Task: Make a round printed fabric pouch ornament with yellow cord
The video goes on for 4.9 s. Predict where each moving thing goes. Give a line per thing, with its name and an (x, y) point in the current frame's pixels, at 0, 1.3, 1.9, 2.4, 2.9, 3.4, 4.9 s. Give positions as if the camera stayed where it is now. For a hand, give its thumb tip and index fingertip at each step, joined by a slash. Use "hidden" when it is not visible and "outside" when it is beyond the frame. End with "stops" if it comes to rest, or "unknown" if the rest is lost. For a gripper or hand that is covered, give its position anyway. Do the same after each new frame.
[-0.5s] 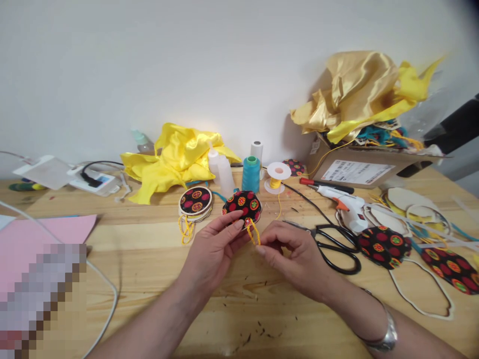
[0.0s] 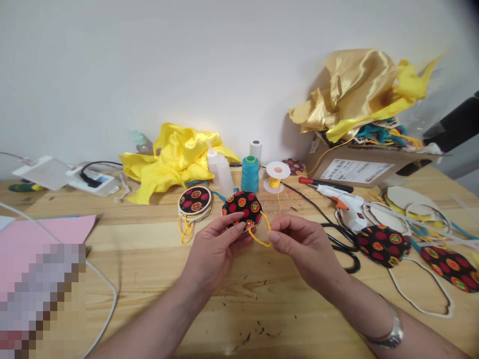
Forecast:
left hand: (245, 223)/(244, 214) (247, 224)/(245, 215) (248, 227)/(247, 217) (249, 227)/(247, 221) (253, 231)/(247, 221) (257, 234)/(249, 221) (256, 234)/(247, 220)
right hand: (267, 235)/(270, 237) (270, 247)/(271, 253) (270, 248)/(273, 255) (269, 248)/(272, 254) (266, 248)/(269, 254) (266, 248)/(269, 256) (338, 204)/(362, 219)

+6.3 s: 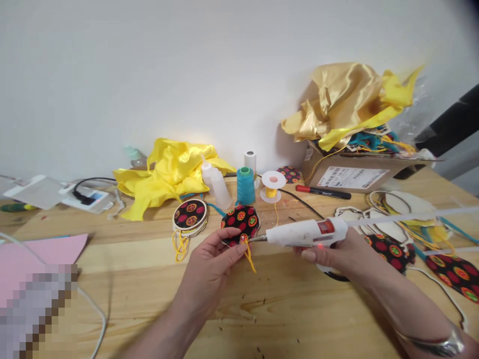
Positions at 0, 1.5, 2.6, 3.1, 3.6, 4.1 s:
white hot glue gun: (314, 234) (307, 245) (308, 240) (312, 244) stops
right hand: (299, 253)/(294, 245) (291, 263)/(302, 262) (291, 260)/(282, 249) (292, 265)/(303, 261) (292, 263)/(307, 262) (294, 266)/(308, 264)

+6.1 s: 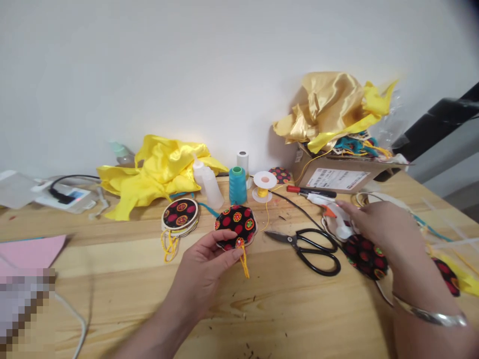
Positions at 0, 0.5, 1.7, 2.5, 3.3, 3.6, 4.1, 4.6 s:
round printed fabric pouch with yellow cord: (236, 225) (237, 228) (244, 232) stops
left hand: (243, 248)/(234, 235) (244, 251)/(236, 238) (251, 258)/(245, 242) (251, 257)/(245, 242) (248, 255)/(244, 243) (248, 255)/(244, 244) (245, 252)/(244, 243) (245, 252)/(242, 244)
right hand: (336, 200)/(355, 226) (255, 225)/(262, 237) (251, 253)/(250, 256) (250, 253)/(248, 256) (249, 255)/(249, 257) (249, 255)/(249, 255) (248, 254)/(246, 257) (247, 255)/(244, 257)

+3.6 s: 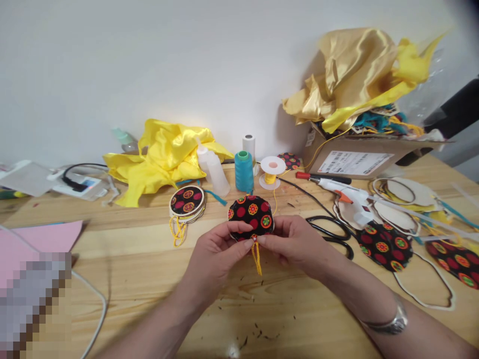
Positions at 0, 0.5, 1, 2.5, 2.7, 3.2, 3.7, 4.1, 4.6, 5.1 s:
round printed fabric pouch with yellow cord: (251, 216) (251, 216) (250, 216) (251, 219) (252, 218) (250, 223) (255, 232) (251, 253) (251, 254) (258, 238)
left hand: (255, 240)/(251, 229) (252, 238)/(251, 229) (252, 237)/(249, 230) (255, 238)/(239, 206) (249, 229)/(228, 201) (251, 233)/(250, 217) (250, 232)/(254, 221) (250, 232)/(253, 227) (245, 227)/(249, 226) (260, 247)/(260, 217)
right hand: (256, 240)/(256, 241) (255, 239)/(254, 242) (255, 240)/(251, 243) (255, 232)/(266, 242) (257, 231)/(266, 240) (257, 227)/(266, 242) (264, 217)/(268, 230) (258, 234)/(264, 246) (257, 234)/(266, 247) (265, 219)/(270, 233)

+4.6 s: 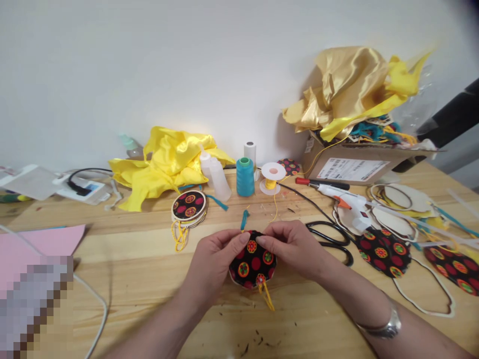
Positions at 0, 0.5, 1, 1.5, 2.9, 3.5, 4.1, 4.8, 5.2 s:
round printed fabric pouch with yellow cord: (252, 259) (259, 243) (259, 244) (252, 241) (253, 242) (247, 236) (250, 237) (253, 239) (261, 248)
left hand: (247, 233)/(251, 232) (261, 252)/(261, 223) (262, 255)/(262, 226) (257, 250)/(256, 220) (259, 252)/(254, 218) (255, 244)/(248, 212) (256, 244)/(249, 213) (259, 248)/(253, 215) (263, 254)/(247, 208)
right hand: (258, 239)/(267, 252) (266, 225)/(271, 238) (264, 226)/(270, 239) (276, 220)/(271, 218) (302, 200)/(301, 210) (280, 246)/(269, 252) (263, 229)/(267, 243) (263, 227)/(271, 244) (263, 229)/(266, 237)

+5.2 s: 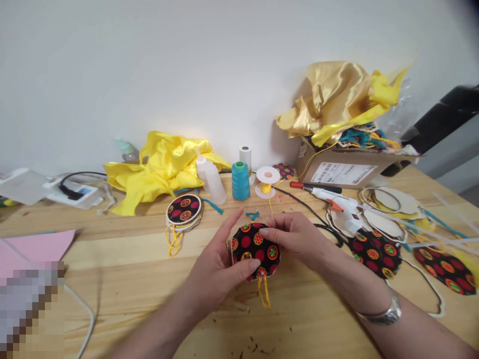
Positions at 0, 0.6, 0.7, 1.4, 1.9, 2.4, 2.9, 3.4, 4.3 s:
round printed fabric pouch with yellow cord: (255, 250) (253, 260) (253, 263) (251, 271) (258, 246) (255, 257) (258, 249) (255, 253) (246, 243)
left hand: (257, 256)/(242, 211) (250, 240)/(255, 239) (251, 241)/(256, 240) (248, 242)/(252, 251) (234, 226)/(252, 236) (244, 236)/(252, 243) (253, 247)/(242, 209) (259, 260)/(261, 233) (251, 249)/(250, 224)
right hand: (257, 231)/(260, 239) (257, 241)/(261, 251) (256, 243)/(260, 253) (253, 243)/(257, 255) (262, 223)/(265, 234) (258, 233)/(261, 243) (261, 226)/(264, 237) (260, 226)/(258, 239) (254, 238)/(256, 245)

